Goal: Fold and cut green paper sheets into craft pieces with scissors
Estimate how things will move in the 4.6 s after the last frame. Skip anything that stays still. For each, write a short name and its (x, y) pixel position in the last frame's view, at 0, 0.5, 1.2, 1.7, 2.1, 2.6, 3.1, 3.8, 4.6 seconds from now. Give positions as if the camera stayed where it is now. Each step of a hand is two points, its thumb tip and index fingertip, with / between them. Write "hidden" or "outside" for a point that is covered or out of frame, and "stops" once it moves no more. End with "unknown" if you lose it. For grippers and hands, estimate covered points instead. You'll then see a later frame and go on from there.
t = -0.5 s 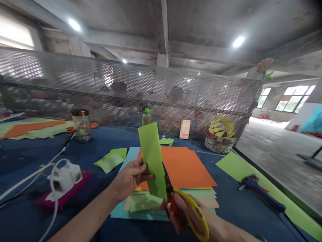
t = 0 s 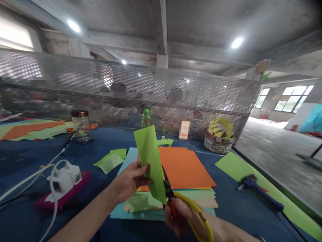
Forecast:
scissors with red and yellow handles: (176, 200) (176, 200) (177, 200) (178, 198) (180, 196) stops
folded green paper sheet: (150, 163) (149, 160) (153, 164) (156, 167) (156, 167) (155, 169) (158, 176) (159, 180) (159, 185)
left hand: (152, 167)/(154, 165) (151, 165)/(154, 163) (154, 169)/(157, 168) (156, 172)/(160, 173) (158, 173)/(163, 175) (158, 176)/(163, 175) (151, 164)/(160, 165) (154, 168)/(159, 165) (156, 169)/(162, 168)
right hand: (174, 199)/(169, 226) (177, 194)/(173, 223) (178, 197)/(174, 221) (180, 194)/(177, 222) (182, 192)/(174, 215) (183, 190)/(174, 216) (180, 192)/(172, 218) (181, 197)/(173, 222) (182, 195)/(178, 220)

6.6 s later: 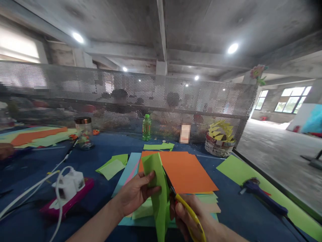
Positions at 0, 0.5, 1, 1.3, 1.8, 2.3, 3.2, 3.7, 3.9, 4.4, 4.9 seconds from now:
scissors with red and yellow handles: (179, 200) (179, 199) (179, 199) (179, 201) (180, 200) (181, 199) (181, 196) stops
left hand: (156, 174)/(157, 171) (156, 174)/(158, 171) (157, 175)/(160, 173) (158, 176)/(161, 176) (159, 177)/(163, 176) (160, 178)/(163, 176) (160, 177)/(165, 175) stops
right hand: (177, 204)/(173, 216) (178, 206)/(177, 220) (180, 208)/(178, 219) (184, 214)/(177, 222) (180, 210)/(182, 219) (184, 209)/(179, 220) (181, 206)/(180, 215) (182, 204)/(177, 213) (181, 205)/(178, 215) (180, 208)/(179, 214) (181, 200)/(181, 210)

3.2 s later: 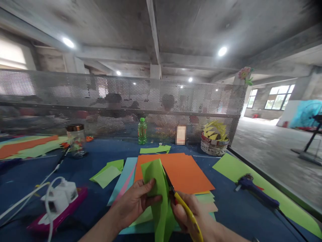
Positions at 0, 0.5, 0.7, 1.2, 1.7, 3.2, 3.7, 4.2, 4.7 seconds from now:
left hand: (157, 181)/(161, 178) (157, 180)/(161, 177) (157, 180)/(161, 178) (157, 181)/(162, 180) (157, 182)/(163, 179) (159, 184)/(165, 183) stops
right hand: (177, 208)/(177, 218) (178, 207)/(175, 216) (177, 207)/(175, 217) (176, 211)/(176, 217) (177, 203)/(178, 213) (182, 204)/(177, 219) (182, 201)/(172, 213) (183, 207)/(179, 217) (183, 201)/(173, 213)

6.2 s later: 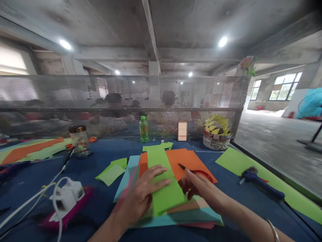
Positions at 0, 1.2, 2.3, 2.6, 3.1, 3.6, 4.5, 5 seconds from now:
folded green paper sheet: (164, 180) (168, 186) (176, 185) (175, 184) (173, 184) (171, 187) (168, 180) (171, 173)
cut green paper piece: hidden hidden (152, 179) (149, 179) (149, 184) (149, 189) (119, 182) (119, 182)
left hand: (157, 186)/(171, 180) (169, 220)/(170, 188) (141, 181)/(149, 185) (138, 184)/(147, 189) (155, 192)/(160, 179) (153, 195)/(152, 177) (162, 182)/(160, 198) (162, 171)/(160, 171)
right hand: (185, 170)/(181, 190) (190, 194)/(202, 204) (195, 187)/(194, 187) (196, 184)/(193, 183) (193, 187)/(189, 183) (191, 190)/(187, 185) (185, 180)/(184, 175) (190, 180)/(187, 174)

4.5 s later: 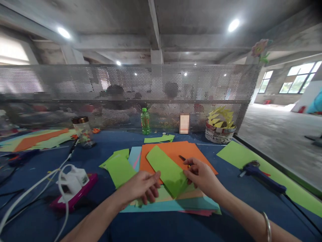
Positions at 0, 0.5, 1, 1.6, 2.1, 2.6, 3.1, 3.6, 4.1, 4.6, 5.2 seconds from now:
scissors with red and yellow handles: (185, 160) (185, 160) (185, 160) (194, 167) (191, 160) (190, 173) (190, 173) (190, 174) (191, 174) (193, 167) (188, 183)
folded green paper sheet: (168, 170) (172, 164) (168, 161) (161, 158) (153, 151) (151, 149) (150, 148) (151, 148) (150, 147) (151, 148) (145, 143)
left hand: (162, 172)/(160, 187) (163, 162)/(161, 162) (178, 169)/(177, 171) (169, 164)/(169, 160) (161, 157)/(161, 152) stops
right hand: (185, 171)/(184, 166) (190, 171)/(187, 166) (188, 178)/(181, 169) (201, 170)/(198, 166) (190, 165)/(186, 153) (182, 177)/(183, 165) (183, 175)/(184, 166) (183, 177)/(185, 168) (181, 178)/(186, 170) (183, 169)/(189, 169) (180, 183)/(181, 176)

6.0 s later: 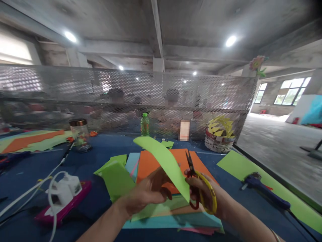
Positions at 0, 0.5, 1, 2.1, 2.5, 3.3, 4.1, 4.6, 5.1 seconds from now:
scissors with red and yellow handles: (197, 182) (191, 191) (189, 195) (192, 188) stops
folded green paper sheet: (165, 163) (151, 160) (148, 157) (150, 157) stops
left hand: (171, 199)/(178, 169) (168, 173)/(169, 168) (160, 164)/(159, 155) (160, 163)/(157, 154) (159, 162)/(158, 154) (160, 162)/(161, 157) stops
right hand: (186, 179)/(185, 176) (182, 183)/(180, 194) (186, 178)/(174, 187) (187, 143)/(186, 139) unknown

